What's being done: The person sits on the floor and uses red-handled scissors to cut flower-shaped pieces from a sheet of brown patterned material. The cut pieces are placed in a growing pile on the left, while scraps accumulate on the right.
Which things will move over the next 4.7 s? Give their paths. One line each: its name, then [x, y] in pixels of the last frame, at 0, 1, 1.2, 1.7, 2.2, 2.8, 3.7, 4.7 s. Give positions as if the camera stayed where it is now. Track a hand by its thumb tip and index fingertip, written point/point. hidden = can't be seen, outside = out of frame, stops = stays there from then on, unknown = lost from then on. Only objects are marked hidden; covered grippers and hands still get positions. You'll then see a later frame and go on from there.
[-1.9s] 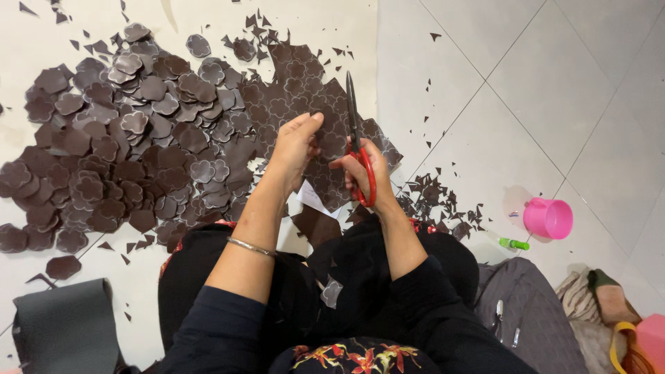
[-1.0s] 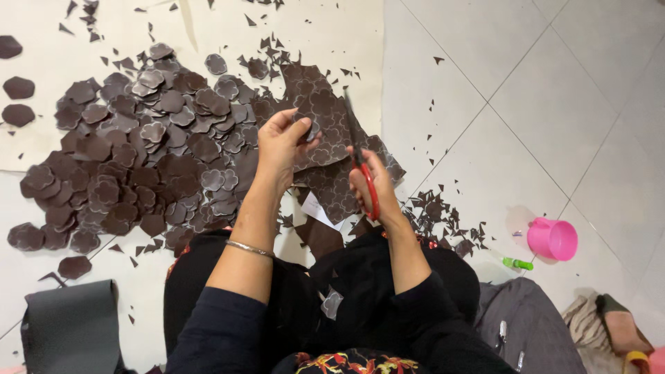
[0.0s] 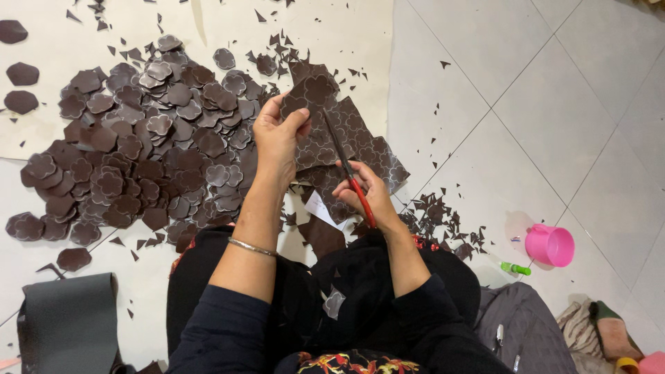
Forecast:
small brown flower-patterned piece: [310, 100] [312, 97] [313, 97] [315, 96] [323, 100] [325, 101] stops
left hand: [305, 107]/[298, 91] [310, 110]/[303, 95] [313, 110]/[305, 94] [311, 110]/[304, 95] [319, 113]/[312, 99] stops
right hand: [337, 193]/[340, 163] [334, 198]/[330, 168] [338, 193]/[335, 163] [339, 188]/[337, 165] [338, 191]/[335, 168] [339, 187]/[334, 170] [341, 189]/[334, 170] [332, 189]/[352, 171]

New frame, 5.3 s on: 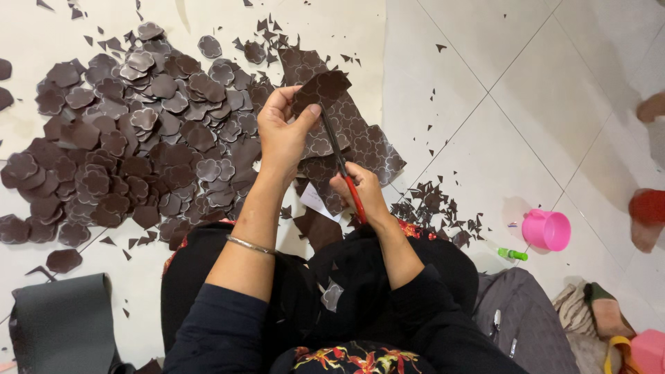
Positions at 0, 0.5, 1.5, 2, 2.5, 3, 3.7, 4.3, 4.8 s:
red-handled scissors: [342, 168] [344, 168] [390, 144] [398, 147] [398, 147] [366, 158] [346, 165] stops
small brown flower-patterned piece: [320, 91] [319, 92] [329, 131] [345, 145] [366, 146] [311, 94] [316, 96] [323, 98] [325, 97]
left hand: [316, 106]/[308, 90] [315, 106]/[308, 90] [326, 128]/[328, 107] [347, 134]/[333, 119] [356, 147]/[363, 138] [309, 106]/[300, 74] [314, 109]/[304, 72] [321, 111]/[313, 75] [323, 111]/[311, 75]
right hand: [329, 179]/[339, 184] [334, 181]/[341, 191] [377, 154]/[366, 157] [374, 157]/[372, 160] [374, 155]/[373, 156] [353, 166]/[356, 173] [331, 180]/[349, 182] stops

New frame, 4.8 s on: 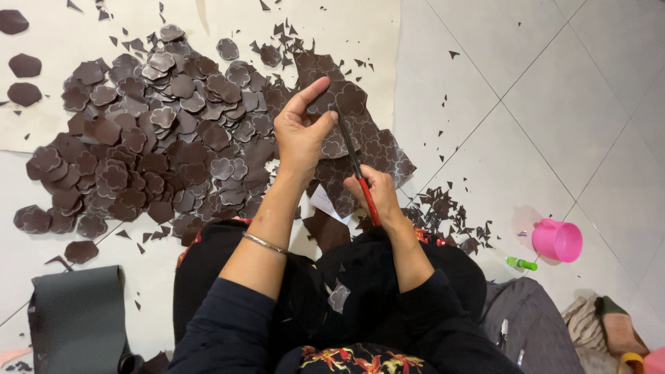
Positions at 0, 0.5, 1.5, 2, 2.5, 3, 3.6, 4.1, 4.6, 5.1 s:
red-handled scissors: [357, 168] [359, 169] [368, 170] [361, 170] [363, 173] [366, 174] [369, 177] [366, 176] [371, 174] [377, 175]
small brown flower-patterned piece: [339, 101] [340, 102] [343, 106] [339, 104] [339, 105] [341, 110] [339, 113] [340, 118] [346, 122] [352, 123]
left hand: [336, 114]/[326, 79] [336, 115]/[328, 79] [336, 120]/[336, 81] [334, 118]/[334, 79] [332, 118]/[333, 80] [335, 122]/[339, 84] [332, 129]/[344, 92] [339, 129]/[348, 98] [342, 128]/[351, 97] [347, 127]/[357, 98]
right hand: [343, 180]/[357, 188] [347, 182]/[358, 188] [360, 182]/[369, 191] [354, 180]/[358, 191] [355, 181]/[360, 194] [363, 184]/[366, 198] [370, 186]/[379, 200] [371, 187]/[371, 203] [375, 187]/[379, 202] [382, 183]/[386, 201]

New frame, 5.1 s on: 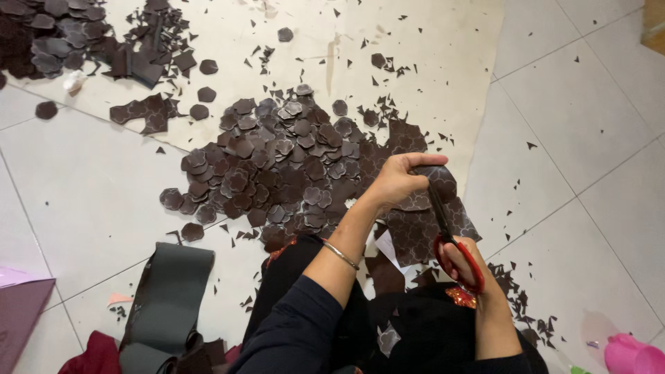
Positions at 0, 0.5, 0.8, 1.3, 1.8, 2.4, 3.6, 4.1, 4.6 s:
red-handled scissors: [445, 234] [433, 231] [432, 231] [430, 231] [426, 226] [426, 228] [429, 233] [433, 235] [427, 231]
small brown flower-patterned piece: [435, 182] [428, 181] [426, 178] [421, 179] [414, 179] [421, 174] [426, 179] stops
left hand: [431, 183]/[444, 162] [422, 183]/[439, 162] [420, 181]/[438, 161] [411, 182]/[431, 161] [409, 179]/[428, 156] [414, 175]/[428, 152] [413, 179]/[429, 148] [418, 183]/[436, 150] [417, 180]/[429, 147]
right hand: [449, 242]/[448, 261] [435, 238]/[434, 257] [432, 240]/[435, 258] [426, 239]/[437, 259] [424, 235]/[428, 256] [413, 235]/[428, 240] [424, 245]/[420, 254] [427, 244]/[426, 257] [429, 241]/[422, 256]

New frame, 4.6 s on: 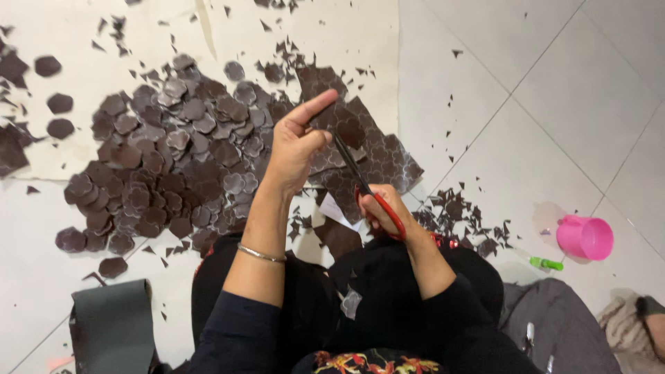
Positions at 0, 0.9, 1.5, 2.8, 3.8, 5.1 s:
red-handled scissors: [363, 185] [391, 162] [416, 149] [361, 175] [367, 171] [369, 168]
small brown flower-patterned piece: [342, 132] [344, 146] [381, 154] [343, 135] [366, 142] [367, 140]
left hand: [329, 138]/[332, 95] [336, 140]/[334, 95] [332, 166]/[354, 119] [338, 132]/[334, 115] [355, 147]/[347, 125] [359, 149]/[351, 122]
right hand: [365, 197]/[366, 211] [385, 169]/[375, 177] [394, 158]/[396, 158] [354, 192]/[346, 181] [371, 187]/[349, 182] [379, 189]/[354, 182]

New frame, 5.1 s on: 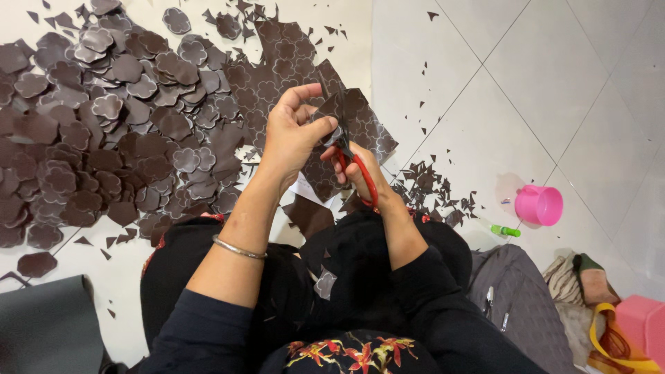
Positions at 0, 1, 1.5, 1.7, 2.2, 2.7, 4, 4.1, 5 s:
small brown flower-patterned piece: [341, 111] [342, 112] [342, 116] [342, 118] [340, 120] [339, 125] [332, 122] [332, 121] [320, 114]
left hand: [332, 120]/[322, 90] [332, 122]/[320, 87] [329, 124]/[316, 84] [330, 126]/[315, 81] [326, 122]/[310, 77] [326, 126]/[310, 76] [321, 122]/[295, 72] [320, 122]/[293, 72] [315, 113]/[307, 87]
right hand: [356, 166]/[326, 158] [363, 164]/[345, 168] [363, 166]/[350, 173] [363, 167]/[350, 173] [364, 165]/[357, 173] [360, 170]/[349, 175] [350, 165]/[351, 179] [346, 164]/[349, 180] [361, 151]/[336, 169]

